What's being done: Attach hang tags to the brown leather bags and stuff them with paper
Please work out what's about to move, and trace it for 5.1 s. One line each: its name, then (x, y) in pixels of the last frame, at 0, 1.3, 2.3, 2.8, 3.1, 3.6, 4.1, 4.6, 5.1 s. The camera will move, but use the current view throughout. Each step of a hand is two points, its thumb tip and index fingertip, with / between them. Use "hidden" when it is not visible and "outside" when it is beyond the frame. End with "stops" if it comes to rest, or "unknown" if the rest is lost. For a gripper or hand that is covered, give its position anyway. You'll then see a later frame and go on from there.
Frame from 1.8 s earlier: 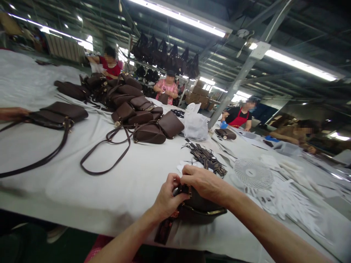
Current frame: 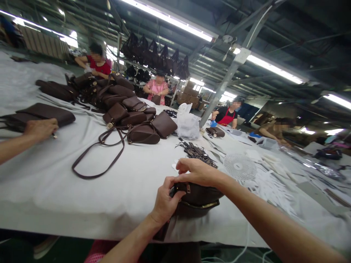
brown leather bag: (196, 199) (191, 195) (191, 197) (188, 195) (189, 199) (189, 197) (195, 197) (193, 196) (188, 187)
left hand: (182, 192)/(179, 181) (185, 184)/(183, 183) (182, 185)/(186, 182) (184, 186)/(181, 184) (187, 191)/(183, 191) (177, 187)/(183, 185) (180, 198)/(186, 188) (183, 191)/(190, 186) (187, 193)/(185, 173)
right hand: (181, 176)/(177, 170) (190, 186)/(189, 185) (194, 184)/(191, 188) (193, 183)/(193, 192) (193, 187)/(195, 198) (188, 184)/(191, 194) (184, 188)/(187, 196) (200, 188)/(202, 170) (205, 199)/(204, 188)

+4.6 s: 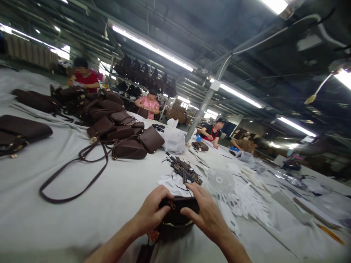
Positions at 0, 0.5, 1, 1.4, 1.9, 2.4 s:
brown leather bag: (178, 216) (168, 208) (216, 147) (214, 141) stops
brown leather bag: (151, 140) (151, 140) (151, 140) (151, 140) (150, 140) (162, 135)
left hand: (166, 211)/(172, 205) (171, 213)/(169, 191) (126, 199)/(130, 192) (129, 184)/(133, 182) unknown
right hand: (183, 207)/(184, 187) (189, 219)/(189, 206) (226, 146)/(232, 137) (156, 159)/(154, 160) (148, 151)/(152, 142) (170, 134)/(169, 133)

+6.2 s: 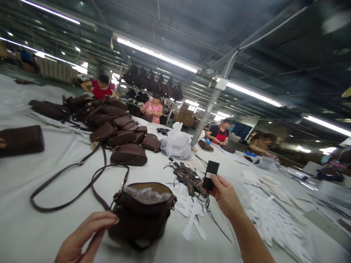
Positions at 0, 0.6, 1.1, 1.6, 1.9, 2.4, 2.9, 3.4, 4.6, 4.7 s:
brown leather bag: (143, 216) (143, 216) (143, 216) (140, 222) (137, 224) (144, 220) (146, 223) (145, 224) (139, 225) (139, 226)
black hang tag with string: (211, 175) (175, 236) outside (127, 206) (124, 208) (132, 202) (142, 207) hidden (126, 219) (125, 217)
left hand: (109, 235)/(119, 226) outside (96, 254)/outside (112, 226)/(108, 232) (109, 211)/(113, 217) (122, 208)/(130, 200) (129, 202)/(131, 206) (125, 206)/(129, 205) (107, 199)/(111, 200) (107, 198)/(111, 199)
right hand: (211, 176)/(207, 178) (180, 237)/(182, 224) outside (120, 207)/(128, 207) (118, 202)/(122, 203) (130, 186)/(136, 191) (135, 188)/(141, 193) (134, 189)/(137, 195) (118, 192)/(118, 198) (118, 192)/(118, 199)

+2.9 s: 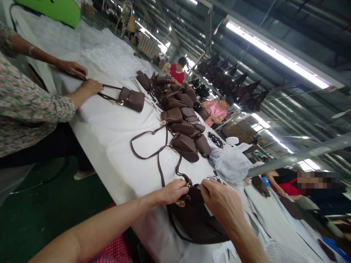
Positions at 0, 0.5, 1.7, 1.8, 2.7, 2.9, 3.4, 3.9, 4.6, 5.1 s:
black hang tag with string: (202, 205) hidden (188, 204) (188, 202) (182, 195) (180, 195) (182, 193) (179, 183) (178, 185) (183, 177)
left hand: (188, 190)/(188, 194) (185, 191)/(188, 192) (178, 177)/(180, 180) (178, 176)/(181, 179) (183, 178)/(178, 179) (181, 174)/(177, 176) (179, 169)/(174, 170) (181, 173)/(179, 173) (182, 177)/(180, 176) (179, 178)/(178, 175)
right hand: (203, 185)/(206, 193) (200, 185)/(199, 191) (186, 177)/(182, 181) (186, 177)/(182, 182) (190, 176)/(185, 180) (186, 193)/(184, 188) (188, 190)/(185, 194) (188, 184)/(184, 186) (185, 184)/(179, 181) (189, 179)/(185, 179)

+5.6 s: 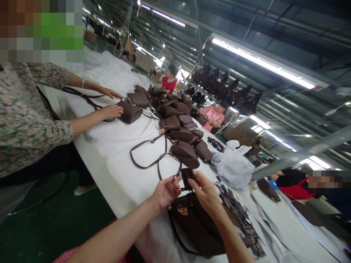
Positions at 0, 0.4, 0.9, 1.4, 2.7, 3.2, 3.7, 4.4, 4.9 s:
brown leather bag: (197, 226) (194, 224) (199, 223) (196, 214) (209, 220) (208, 221) (214, 230) (201, 218) (202, 214)
black hang tag with string: (188, 179) (178, 179) (176, 183) (155, 208) (171, 215) (167, 221) stops
left hand: (175, 179)/(177, 178) (173, 174)/(174, 174) (178, 183)/(178, 181) (153, 189)/(152, 194) (168, 224)/(174, 212) (158, 178)/(154, 175) outside (259, 214)/(243, 209) (264, 201)/(255, 196)
right hand: (190, 179)/(189, 181) (184, 178)/(181, 181) (178, 184)/(176, 187) (201, 208)/(200, 184) (161, 246)/(154, 246) (321, 233)/(309, 226) unknown

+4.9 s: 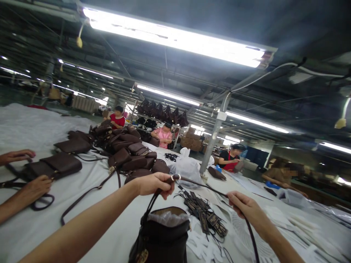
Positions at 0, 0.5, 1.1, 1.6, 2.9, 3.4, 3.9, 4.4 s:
brown leather bag: (163, 237) (163, 236) (162, 242) (162, 241) (163, 232) stops
left hand: (174, 189)/(174, 189) (150, 163)/(151, 168) (179, 190)/(175, 193) (178, 186)/(176, 190) (179, 208)/(180, 203) (174, 206)/(167, 202) (178, 208)/(171, 203) (173, 209)/(168, 203)
right hand: (226, 194)/(228, 204) (194, 227)/(190, 233) (181, 198)/(182, 207) (175, 194)/(171, 195) (179, 201)/(174, 189) (210, 212)/(208, 220) outside outside

